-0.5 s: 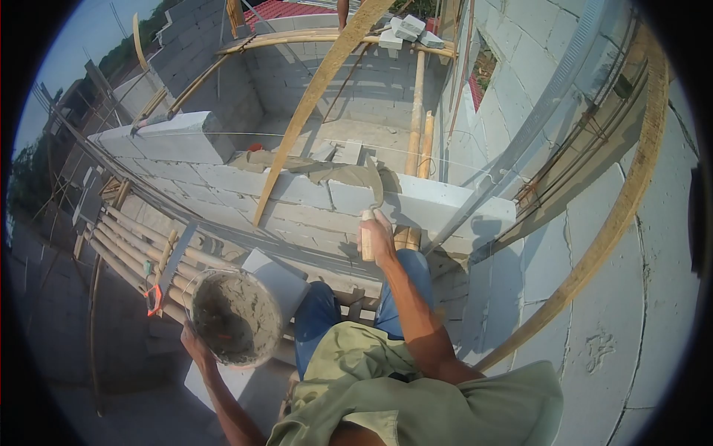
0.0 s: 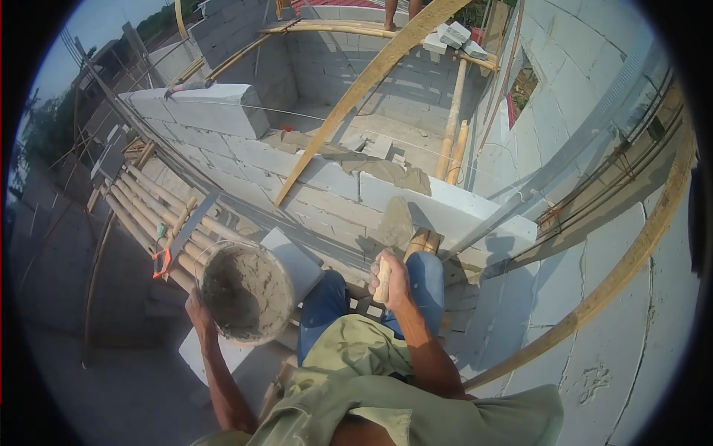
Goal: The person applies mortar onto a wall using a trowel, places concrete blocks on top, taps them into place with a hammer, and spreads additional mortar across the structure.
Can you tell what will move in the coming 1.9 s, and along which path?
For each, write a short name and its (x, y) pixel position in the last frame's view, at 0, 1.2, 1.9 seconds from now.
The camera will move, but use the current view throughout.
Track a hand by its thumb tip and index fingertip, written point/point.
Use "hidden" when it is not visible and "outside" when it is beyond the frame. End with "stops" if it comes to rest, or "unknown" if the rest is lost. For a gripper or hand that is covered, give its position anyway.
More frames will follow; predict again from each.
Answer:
trowel with wooden handle: (390, 245) (405, 234) (406, 208)
right hand: (384, 250)/(379, 256) (401, 251)/(393, 248) (390, 230)/(402, 222)

